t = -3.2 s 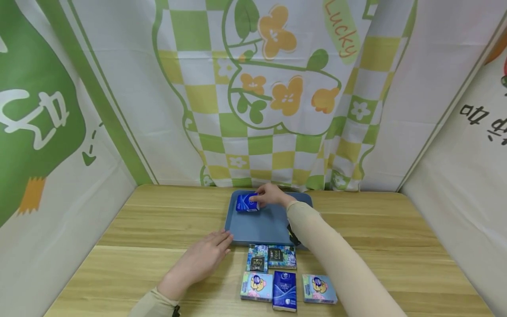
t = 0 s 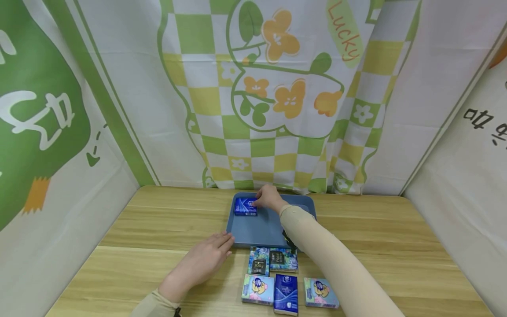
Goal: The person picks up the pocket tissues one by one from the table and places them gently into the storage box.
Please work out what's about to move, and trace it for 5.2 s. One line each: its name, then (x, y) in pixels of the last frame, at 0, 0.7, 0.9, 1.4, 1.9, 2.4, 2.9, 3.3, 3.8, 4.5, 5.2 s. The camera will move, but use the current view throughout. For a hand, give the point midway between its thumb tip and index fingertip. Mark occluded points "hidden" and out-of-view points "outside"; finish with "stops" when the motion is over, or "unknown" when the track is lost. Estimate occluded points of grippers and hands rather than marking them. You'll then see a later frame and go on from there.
right hand: (247, 201) (248, 200) (249, 200) (251, 200) (253, 201) (258, 203) (264, 209) (271, 217) (280, 229) (289, 242) (299, 256)

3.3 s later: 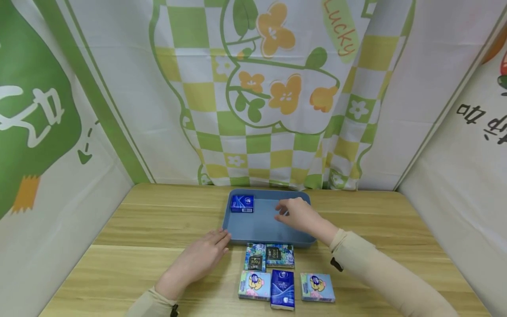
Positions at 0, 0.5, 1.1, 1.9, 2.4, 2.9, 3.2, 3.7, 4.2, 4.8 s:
right hand: (267, 213) (276, 226) (286, 238) (295, 252) (303, 266) (307, 277) (309, 281) stops

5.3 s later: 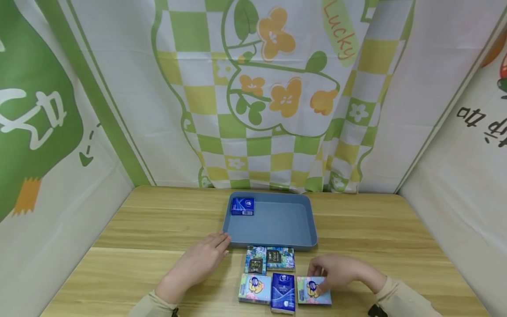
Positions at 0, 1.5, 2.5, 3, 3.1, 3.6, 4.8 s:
light blue cartoon pocket tissue pack: (314, 290) (306, 263) (295, 241) (292, 232) (291, 231) (289, 226) (282, 214)
right hand: (306, 283) (299, 256) (290, 235) (287, 226) (287, 225) (284, 220) (277, 208)

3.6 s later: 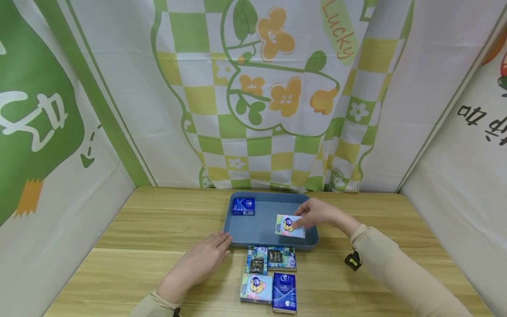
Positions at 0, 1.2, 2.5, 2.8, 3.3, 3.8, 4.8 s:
light blue cartoon pocket tissue pack: (290, 225) (283, 214) (273, 208) (272, 208) (271, 207) (268, 206) (266, 207)
right hand: (285, 220) (277, 208) (269, 202) (267, 202) stops

